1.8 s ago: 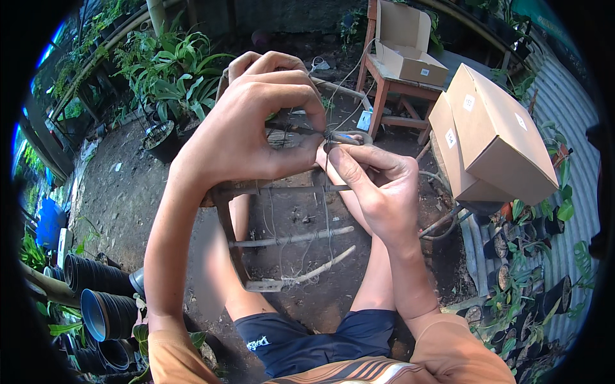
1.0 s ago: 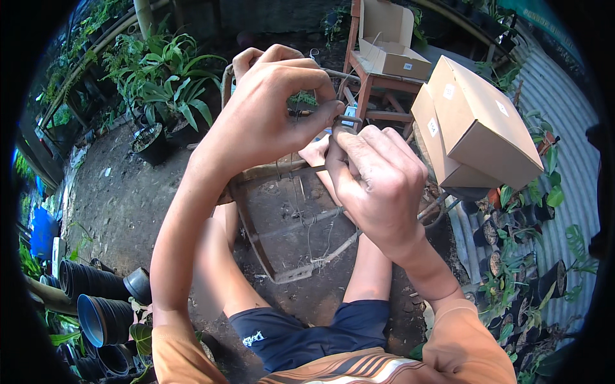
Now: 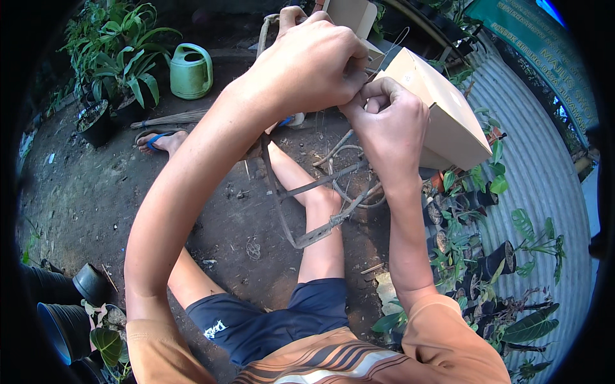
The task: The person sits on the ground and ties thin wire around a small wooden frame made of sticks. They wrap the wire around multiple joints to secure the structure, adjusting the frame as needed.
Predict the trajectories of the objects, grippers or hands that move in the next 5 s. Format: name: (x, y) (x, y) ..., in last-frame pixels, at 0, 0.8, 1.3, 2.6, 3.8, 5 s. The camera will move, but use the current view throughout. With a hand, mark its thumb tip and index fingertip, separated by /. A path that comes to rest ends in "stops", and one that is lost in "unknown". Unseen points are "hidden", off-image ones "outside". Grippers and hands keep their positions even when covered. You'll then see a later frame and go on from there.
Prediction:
rake-like frame with stick prongs: (307, 144) (319, 128) (355, 122) (305, 116) (256, 195) (251, 135)
thin tying wire: (377, 67) (383, 58) (404, 76) (369, 61) (326, 136) (294, 123)
left hand: (347, 73)/(346, 71) (354, 78)/(351, 73) (384, 75)/(382, 70) (350, 75)/(340, 66) (297, 168)/(308, 152) (282, 190)/(270, 174)
right hand: (344, 97)/(363, 102) (355, 93)/(369, 91) (379, 87)/(402, 89) (396, 51)/(399, 34) (350, 114)/(352, 101) (311, 93)/(292, 88)

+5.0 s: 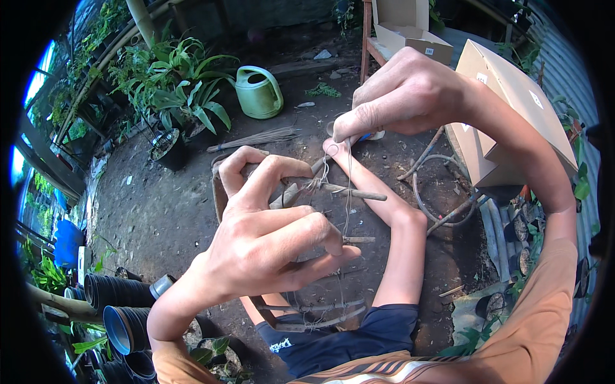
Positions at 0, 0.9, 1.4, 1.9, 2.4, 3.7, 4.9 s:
rake-like frame with stick prongs: (298, 197) (278, 234) (295, 241) (320, 195) (354, 239) (309, 210) (330, 259)
thin tying wire: (346, 178) (299, 218) (332, 194) (341, 155) (409, 165) (324, 167) (377, 158)
left hand: (337, 250)/(318, 243) (291, 193)/(313, 170) (303, 154)/(336, 131) (315, 130)/(340, 113) (389, 151)/(403, 129) (293, 160)/(305, 139) (366, 159)/(359, 130)
right hand: (366, 131)/(338, 134) (298, 192)/(285, 183) (333, 151)/(319, 140) (345, 169)/(339, 152) (453, 171)/(431, 151) (339, 176)/(336, 164) (365, 135)/(364, 127)

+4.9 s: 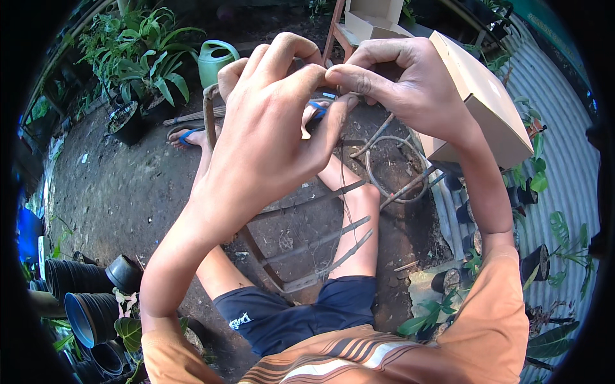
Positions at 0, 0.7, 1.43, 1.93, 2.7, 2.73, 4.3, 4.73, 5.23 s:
rake-like frame with stick prongs: (293, 202) (305, 162) (305, 137) (288, 137) (280, 143) (281, 142) (311, 183) (293, 205) (297, 163)
thin tying wire: (341, 106) (296, 108) (298, 101) (276, 108) (288, 110) (288, 108) (309, 85) (311, 136) (308, 139)
left hand: (331, 105)/(327, 79) (288, 69)/(289, 61) (265, 87)/(266, 58) (263, 97)/(274, 75) (272, 111)/(284, 85) (273, 109)/(284, 84) (313, 109)/(301, 52) (296, 148)/(298, 112) (284, 140)/(292, 93)
right hand: (332, 83)/(331, 80) (274, 119)/(272, 95) (256, 107)/(278, 94) (235, 120)/(260, 97) (288, 111)/(282, 97) (291, 108)/(285, 93) (326, 86)/(314, 80) (303, 136)/(291, 128) (290, 143)/(292, 120)

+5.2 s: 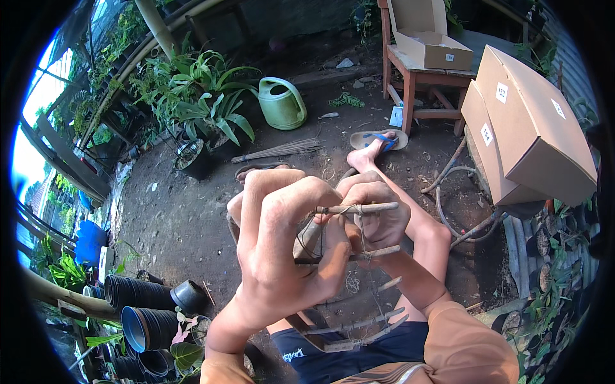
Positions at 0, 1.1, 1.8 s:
rake-like frame with stick prongs: (336, 259) (341, 171) (288, 295)
thin tying wire: (356, 219) (376, 121) (288, 280)
left hand: (329, 225)/(324, 191) (335, 74)/(327, 39) (248, 302)/(236, 288)
right hand: (337, 223)/(338, 199) (384, 125)/(377, 140) (286, 287)/(291, 278)

